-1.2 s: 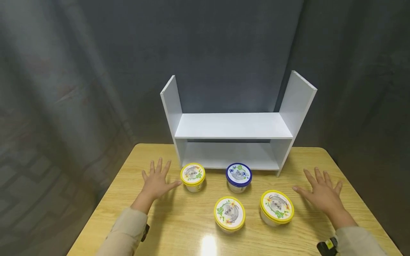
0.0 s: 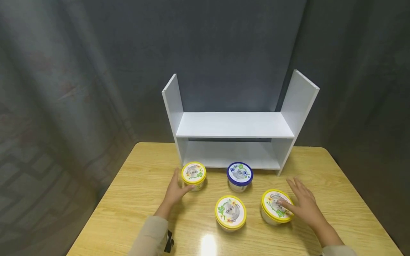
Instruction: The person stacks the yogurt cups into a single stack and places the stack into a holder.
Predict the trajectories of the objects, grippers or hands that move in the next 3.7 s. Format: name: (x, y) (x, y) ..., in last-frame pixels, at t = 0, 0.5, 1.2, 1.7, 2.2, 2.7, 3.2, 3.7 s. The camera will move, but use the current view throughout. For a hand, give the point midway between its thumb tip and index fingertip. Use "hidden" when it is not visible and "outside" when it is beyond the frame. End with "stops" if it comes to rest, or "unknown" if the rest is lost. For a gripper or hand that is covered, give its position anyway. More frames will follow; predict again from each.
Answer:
yogurt cup with yellow lid: (277, 208) (277, 208) (277, 207) (277, 207) (276, 206) (273, 198) (267, 185) (253, 176)
right hand: (288, 191) (280, 200) (282, 208) (284, 209) (284, 207) (282, 198) (275, 185) (261, 176)

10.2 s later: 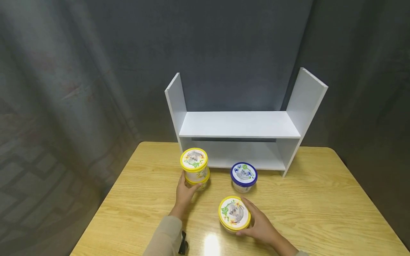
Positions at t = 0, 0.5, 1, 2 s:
yogurt cup with yellow lid: (234, 215) (234, 214) (233, 203) (219, 174)
right hand: (242, 217) (242, 215) (241, 205) (226, 174)

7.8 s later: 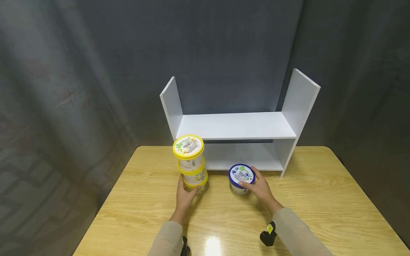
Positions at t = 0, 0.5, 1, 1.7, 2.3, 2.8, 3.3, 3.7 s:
yogurt cup with blue lid: (242, 178) (241, 179) (241, 178) (241, 179) (237, 174) (231, 166) (228, 156) (226, 146)
right hand: (249, 176) (247, 178) (248, 179) (248, 179) (244, 173) (240, 165) (238, 153) (236, 144)

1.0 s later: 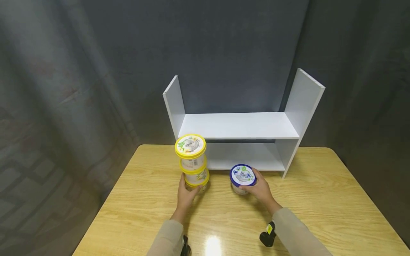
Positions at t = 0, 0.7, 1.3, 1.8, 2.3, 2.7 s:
yogurt cup with blue lid: (243, 178) (243, 179) (239, 173) (233, 166) (230, 156) (228, 146)
right hand: (250, 180) (250, 180) (246, 173) (242, 165) (240, 153) (238, 143)

